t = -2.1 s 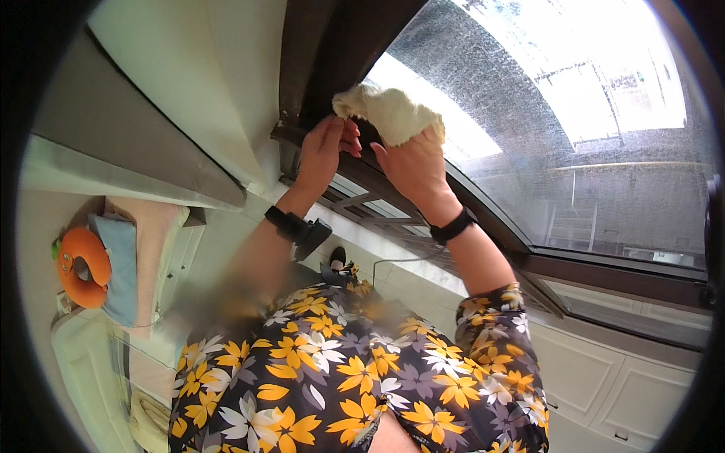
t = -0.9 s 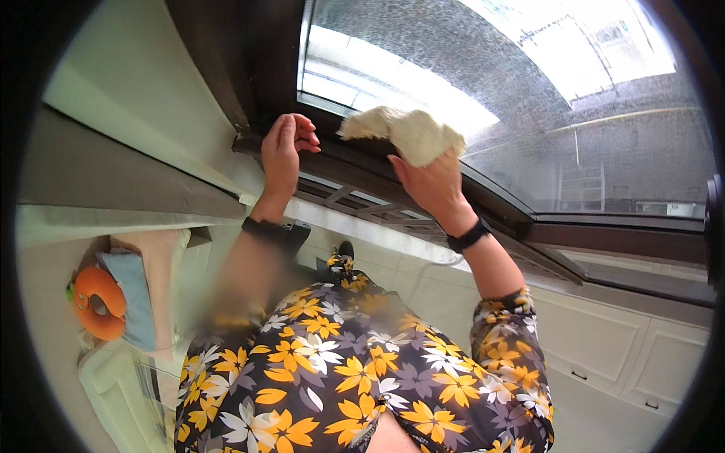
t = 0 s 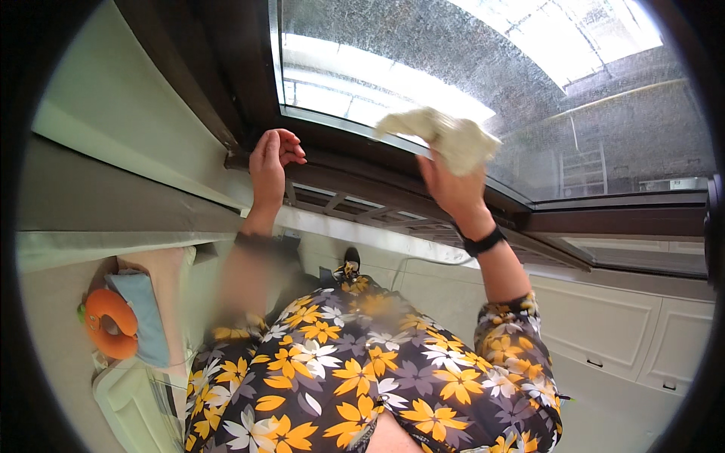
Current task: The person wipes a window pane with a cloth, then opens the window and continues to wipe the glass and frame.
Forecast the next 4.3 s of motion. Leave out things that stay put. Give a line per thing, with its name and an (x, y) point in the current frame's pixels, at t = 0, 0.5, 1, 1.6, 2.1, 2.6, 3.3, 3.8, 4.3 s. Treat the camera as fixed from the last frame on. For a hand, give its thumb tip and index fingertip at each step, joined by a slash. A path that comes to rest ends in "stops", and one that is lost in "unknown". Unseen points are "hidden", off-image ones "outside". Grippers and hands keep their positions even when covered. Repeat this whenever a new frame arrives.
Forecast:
cream cleaning cloth: (446, 136) (387, 149) (478, 198) (425, 167) (451, 176) (498, 196) (468, 175) (466, 191) (467, 189)
left hand: (272, 131)/(292, 138) (273, 128)/(291, 135) (264, 133)/(283, 139) (271, 132)/(284, 142) (313, 140)/(321, 151) (378, 186)/(374, 182) (367, 181)/(361, 178) (373, 181)/(366, 178) (374, 182)/(368, 179)
right hand: (421, 158)/(428, 135) (375, 177)/(376, 151) (457, 216)/(472, 201) (424, 172)/(443, 162) (462, 171)/(458, 171) (503, 188)/(493, 186) (475, 184)/(480, 183) (482, 188)/(490, 191) (454, 188)/(471, 182)

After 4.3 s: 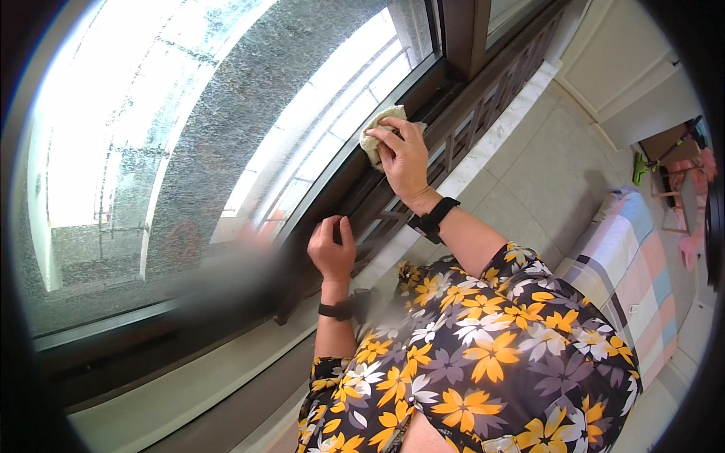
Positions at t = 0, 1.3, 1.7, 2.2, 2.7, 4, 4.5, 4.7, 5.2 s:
cream cleaning cloth: (383, 133) (403, 114) (375, 128) (394, 116) (385, 123) (435, 116) (452, 96) (451, 102) (489, 109)
brown-framed sliding glass window: (202, 134) (202, 134) (202, 134) (202, 134) (202, 134) (244, 161) (284, 110) (306, 88) (346, 63)
left hand: (343, 217)/(340, 220) (341, 221)/(338, 223) (320, 223)/(312, 217) (304, 237)/(299, 230) (299, 238)/(295, 233) (243, 282)/(225, 281) (262, 246)/(247, 242) (274, 227)/(259, 224) (296, 183)/(288, 184)
right hand: (378, 145)/(374, 128) (413, 94)/(415, 82) (360, 139)/(356, 120) (354, 150)/(371, 110) (379, 137)/(377, 110) (444, 120)/(452, 104) (457, 101)/(467, 79) (472, 97)/(478, 82) (504, 98)/(517, 87)

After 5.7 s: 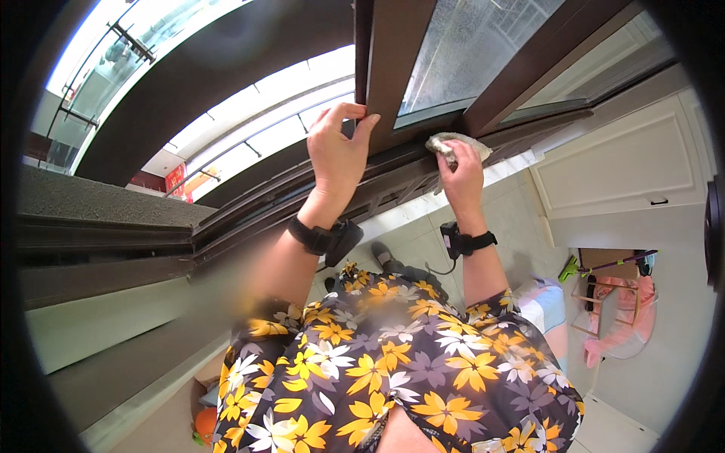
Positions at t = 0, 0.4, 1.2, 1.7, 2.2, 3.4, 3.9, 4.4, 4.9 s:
cream cleaning cloth: (458, 148) (453, 153) (400, 167) (430, 132) (449, 132) (326, 196) (404, 152) (242, 211) (280, 196)
brown-framed sliding glass window: (470, 48) (495, 43) (504, 56) (515, 43) (527, 33) (493, 52) stops
left hand: (371, 117)/(360, 112) (406, 111)/(397, 106) (323, 144)/(316, 125) (234, 208)/(227, 195) (242, 215)/(233, 204) (243, 248)/(236, 238) (260, 242)/(254, 229) (247, 249)/(237, 237) unknown
right hand: (442, 155)/(446, 143) (429, 164)/(432, 147) (387, 176)/(380, 169) (439, 126)/(433, 106) (457, 110)/(460, 95) (319, 191)/(316, 183) (407, 144)/(407, 140) (249, 212)/(238, 209) (277, 177)/(268, 173)

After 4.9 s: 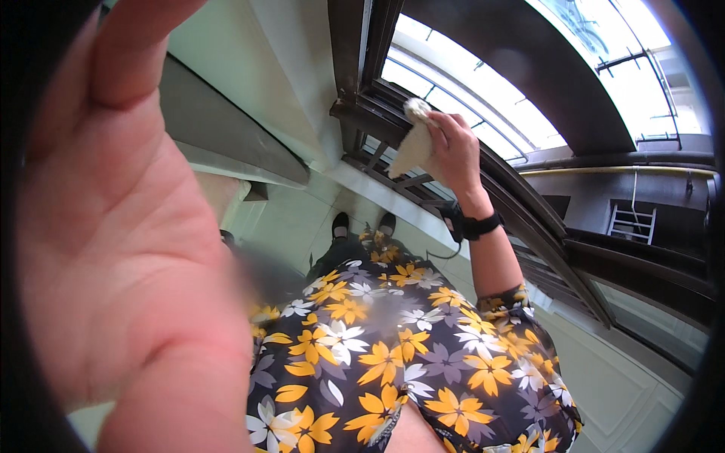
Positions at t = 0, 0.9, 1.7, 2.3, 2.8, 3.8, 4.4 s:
cream cleaning cloth: (416, 138) (418, 143) (421, 153) (398, 126) (391, 118) (472, 144) (544, 212)
right hand: (431, 125)/(428, 114) (422, 139)/(419, 128) (420, 140)/(418, 136) (381, 117)/(373, 107) (388, 113)/(380, 104) (483, 159)/(478, 148) (549, 220)/(549, 214)

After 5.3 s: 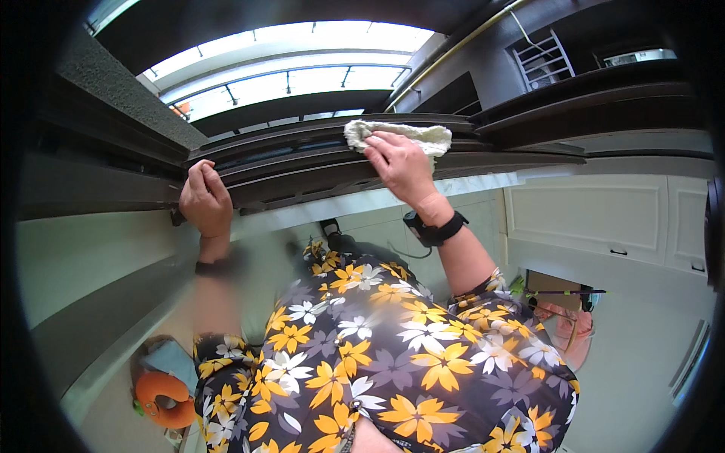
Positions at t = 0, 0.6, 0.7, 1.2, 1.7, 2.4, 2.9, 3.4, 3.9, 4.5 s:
cream cleaning cloth: (397, 137) (473, 133) (470, 133) (443, 122) (362, 135) (463, 133) (417, 133) (379, 133) (298, 101) (235, 142)
right hand: (368, 151)/(370, 140) (477, 135)/(473, 134) (473, 135)/(470, 135) (454, 105)/(453, 95) (367, 141)/(363, 135) (465, 135)/(462, 132) (429, 126)/(422, 117) (374, 142)/(370, 139) (309, 82)/(302, 71) (239, 140)/(236, 142)

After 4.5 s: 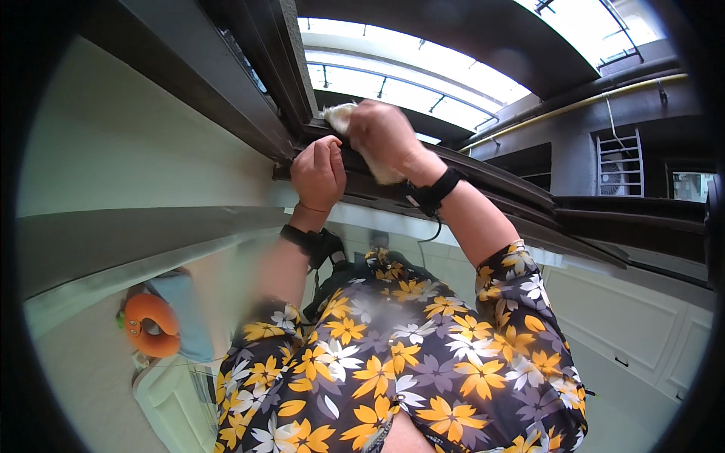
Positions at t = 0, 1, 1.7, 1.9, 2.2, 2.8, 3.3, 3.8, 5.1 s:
cream cleaning cloth: (353, 130) (376, 143) (343, 128) (354, 135) (457, 154) (438, 137) (514, 173) (532, 180) (536, 173)
left hand: (335, 141)/(335, 140) (335, 142)/(336, 140) (344, 137)/(342, 137) (334, 139)/(334, 138) (337, 139)/(338, 137) (320, 136)/(323, 134) stops
right hand: (358, 130)/(354, 131) (369, 130)/(366, 116) (334, 127)/(337, 127) (342, 130)/(355, 136) (466, 155)/(463, 154) (449, 161)/(443, 152) (515, 185)/(513, 178) (542, 190)/(539, 189) (558, 160)/(569, 165)

